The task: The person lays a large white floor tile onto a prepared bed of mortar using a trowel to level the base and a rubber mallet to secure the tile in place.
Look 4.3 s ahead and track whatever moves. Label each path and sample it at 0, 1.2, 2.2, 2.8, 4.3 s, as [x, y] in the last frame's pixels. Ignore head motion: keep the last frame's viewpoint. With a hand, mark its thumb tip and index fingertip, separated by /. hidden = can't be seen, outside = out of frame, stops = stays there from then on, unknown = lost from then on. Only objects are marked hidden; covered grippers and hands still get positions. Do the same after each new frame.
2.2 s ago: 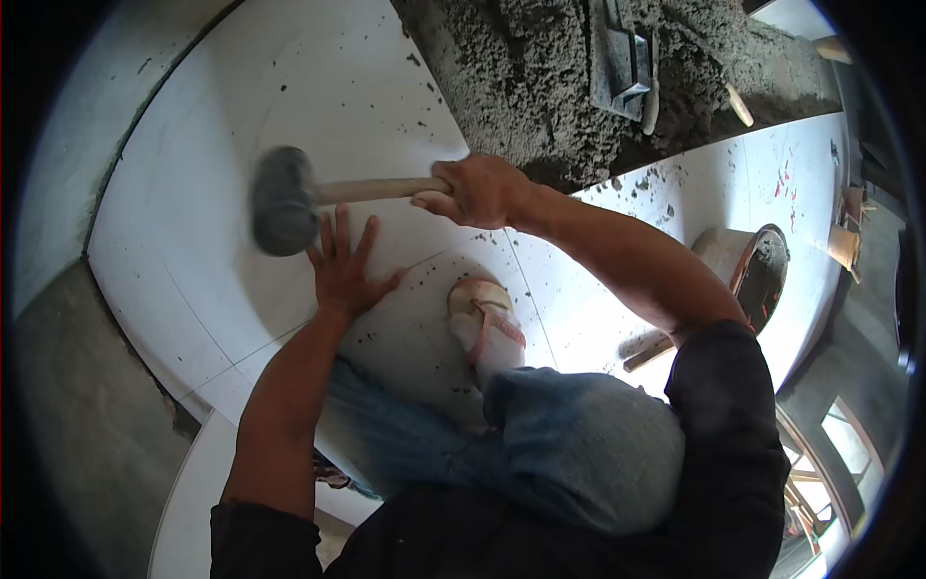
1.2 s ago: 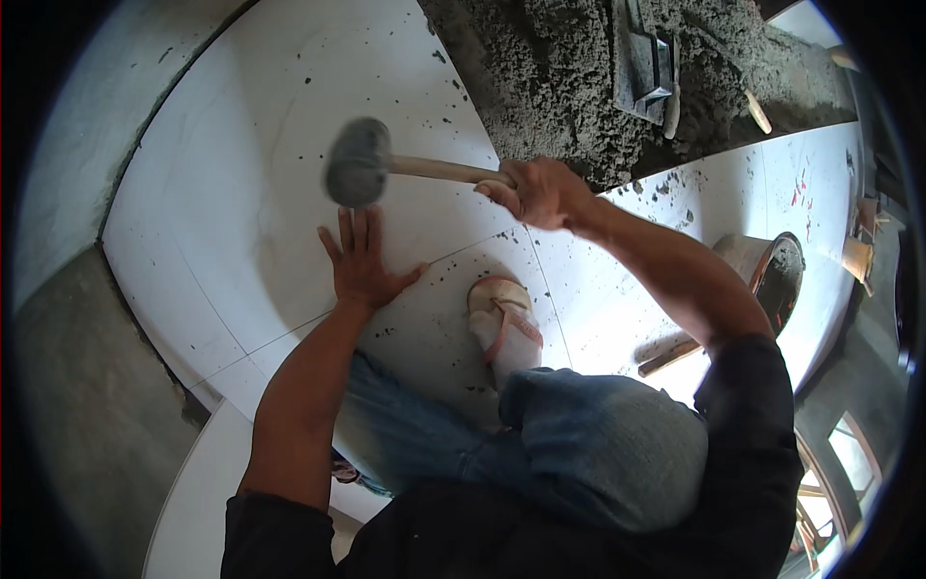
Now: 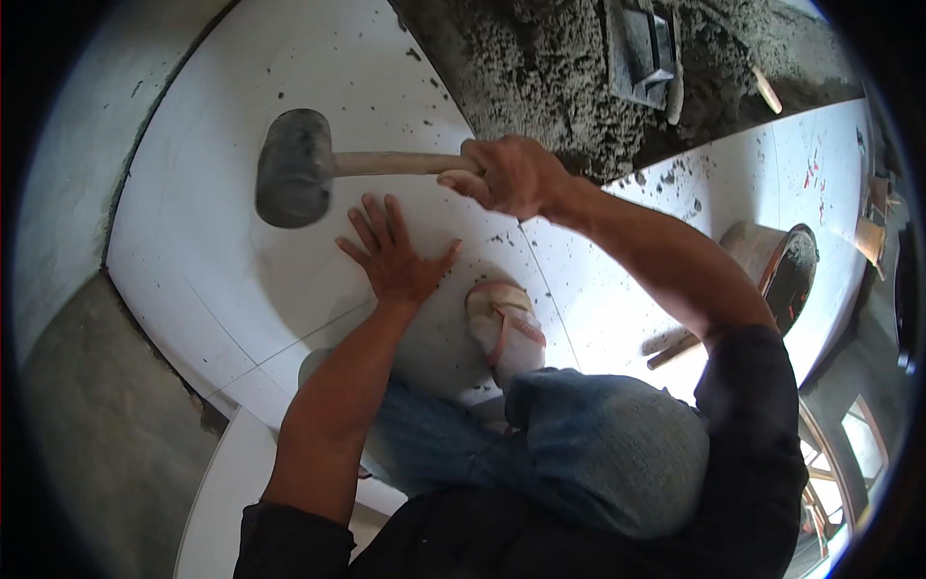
rubber mallet with wooden handle: [344, 165] [478, 222] [476, 225] [438, 163] [424, 45]
left hand: [451, 246]/[386, 199] [426, 242]/[386, 197] [430, 244]/[391, 200] [433, 238]/[390, 181] [314, 129]/[269, 103]
right hand: [449, 174]/[486, 161] [535, 266]/[561, 267] [536, 260]/[555, 254] [514, 208]/[537, 205] [470, 82]/[498, 90]

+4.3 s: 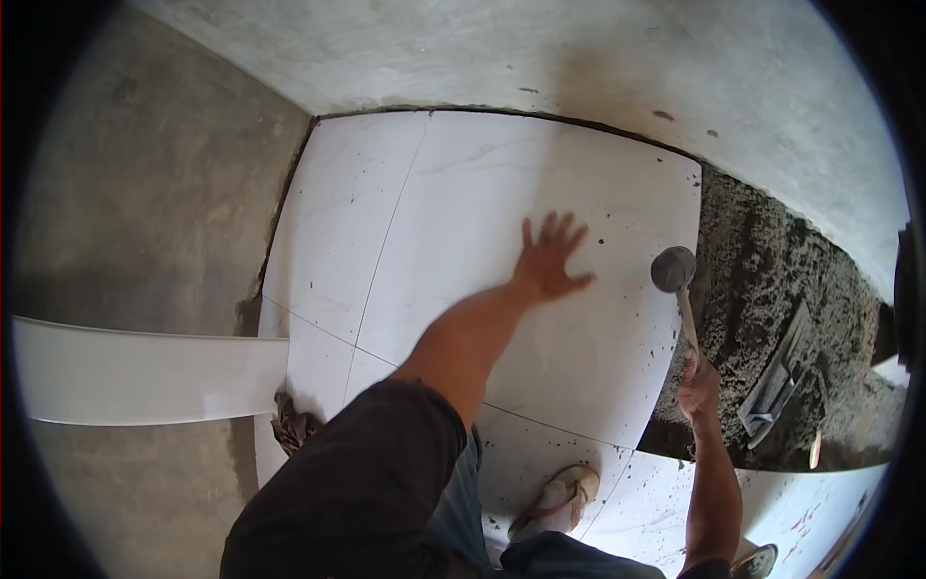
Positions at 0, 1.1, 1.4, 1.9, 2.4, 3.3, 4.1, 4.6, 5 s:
rubber mallet with wooden handle: [683, 300] [704, 304] [696, 278] [685, 286] [680, 271] [644, 304] [648, 312] [602, 283] [614, 291]
right hand: [686, 349]/[688, 361] [697, 336]/[696, 350] [705, 337]/[705, 351] [694, 337]/[694, 337] [691, 326]/[690, 339] [663, 343]/[677, 354] [655, 361]/[670, 370] [638, 338]/[657, 347] [643, 342]/[655, 354]

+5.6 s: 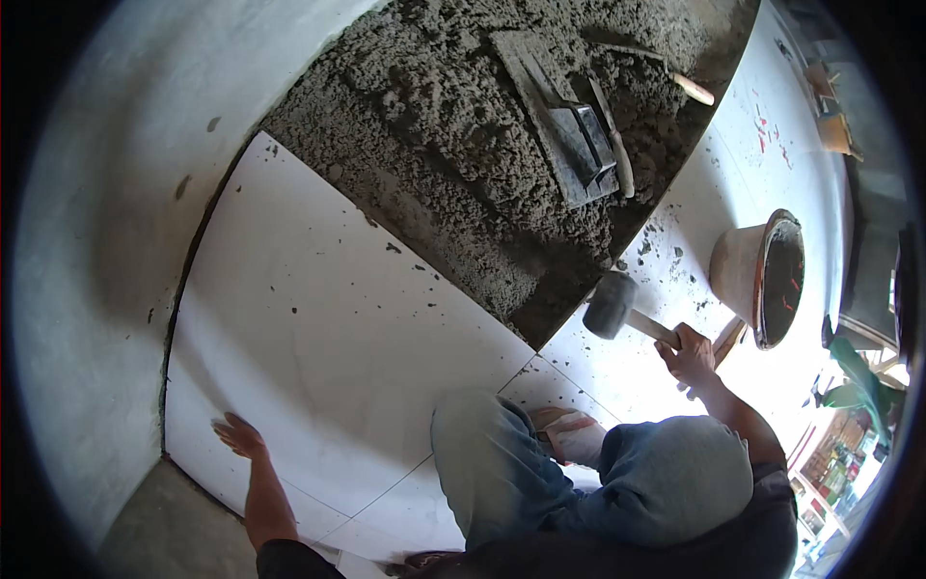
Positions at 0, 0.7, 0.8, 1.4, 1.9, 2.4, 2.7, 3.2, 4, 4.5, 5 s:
rubber mallet with wooden handle: [637, 320] [625, 325] [625, 325] [625, 325] [625, 325] [625, 325] [625, 325] [625, 325] [649, 330] [600, 246] [456, 360]
rectangular steel trowel: [564, 127] [564, 127] [563, 106] [476, 262] [418, 227] [390, 157] [352, 175] [420, 124] [584, 126] stops
left hand: [227, 412]/[213, 423] [278, 445]/[264, 456] [279, 442]/[264, 454] unknown
right hand: [653, 347]/[671, 342] [574, 126]/[595, 104] [573, 107]/[589, 89] [485, 247]/[484, 255] [419, 219]/[426, 221] [391, 146]/[414, 149] [347, 156]/[371, 154] [428, 99]/[444, 119] [645, 346]/[657, 335] [588, 279]/[590, 282] [499, 368]/[509, 346]

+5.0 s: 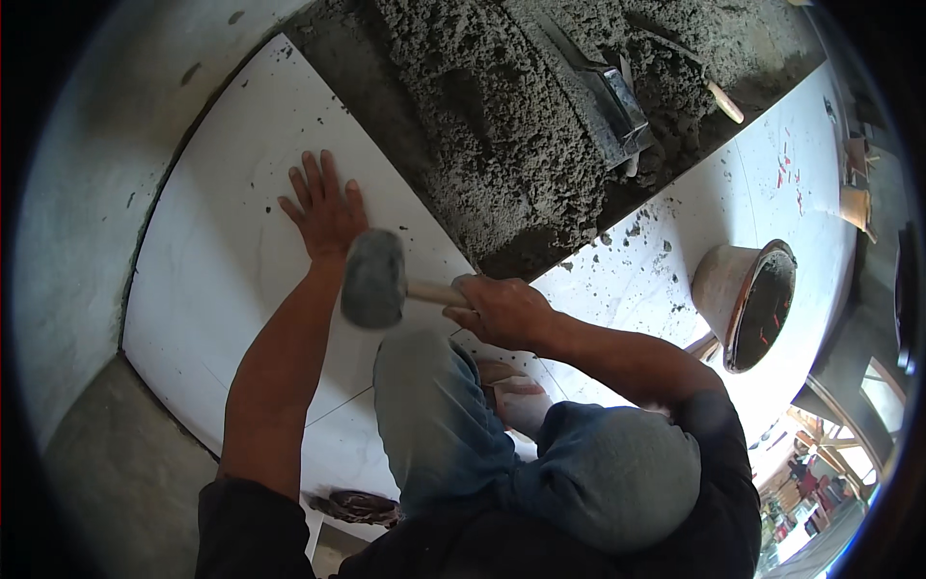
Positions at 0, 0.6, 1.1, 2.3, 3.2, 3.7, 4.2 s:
rubber mallet with wooden handle: [414, 289] [389, 246] [339, 247] [339, 211] [285, 122] [321, 154] [344, 173]
left hand: [352, 182]/[325, 152] [343, 178]/[322, 143] [291, 181]/[260, 162] [240, 313]/[217, 332] [201, 288]/[180, 304] [192, 264]/[169, 270] [190, 271]/[168, 280]
right hand: [455, 307]/[471, 288] [426, 278]/[452, 263] [387, 262]/[417, 240] [402, 238]/[422, 227] [358, 169]/[386, 163] [354, 179]/[391, 169] [360, 192]/[385, 191]

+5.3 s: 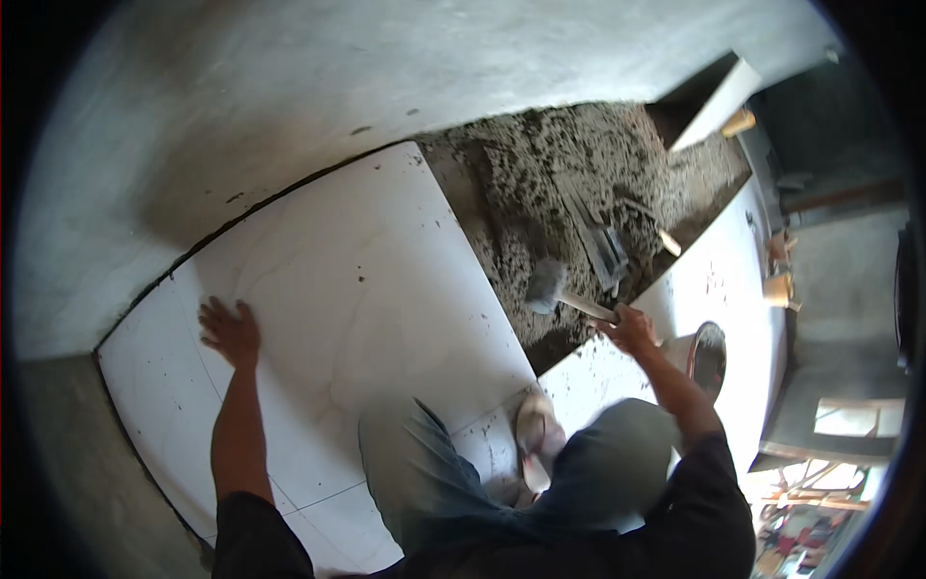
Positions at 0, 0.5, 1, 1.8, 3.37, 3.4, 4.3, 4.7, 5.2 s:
rubber mallet with wooden handle: [570, 300] [574, 337] stops
rectangular steel trowel: [598, 243] [598, 243] [598, 243] [598, 243] [473, 251] [449, 249] [494, 194] [396, 190] [420, 287]
large white floor tile: [347, 304] [347, 304] [350, 299] [342, 308] [180, 141] [177, 142] [198, 112] [188, 107] [176, 141]
left hand: [245, 303]/[215, 297] [513, 378]/[511, 354] [522, 387]/[518, 356] [424, 442]/[442, 401] unknown
right hand: [588, 321]/[609, 319] [566, 354]/[587, 341] [501, 323]/[501, 334] [505, 313]/[484, 324] [493, 229]/[496, 226] [469, 225]/[476, 220] [498, 179]/[507, 179] [381, 182]/[401, 175] [449, 291]/[461, 283]

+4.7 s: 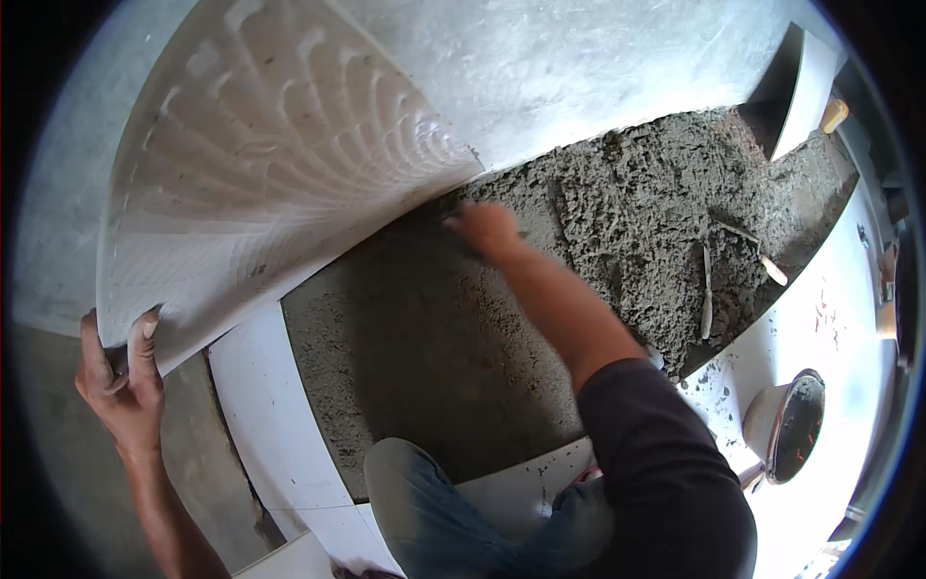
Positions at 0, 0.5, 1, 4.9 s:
rectangular steel trowel: [463, 229] [485, 323] [461, 310] [466, 351]
large white floor tile: [268, 166] [262, 221] [248, 240] [261, 270]
left hand: [131, 317]/[120, 310] [144, 317]/[126, 313] [131, 316]/[105, 303] [97, 324]/[92, 273]
right hand: [449, 221]/[472, 213] [515, 328]/[533, 319] [474, 324]/[492, 309] [486, 365]/[508, 353]

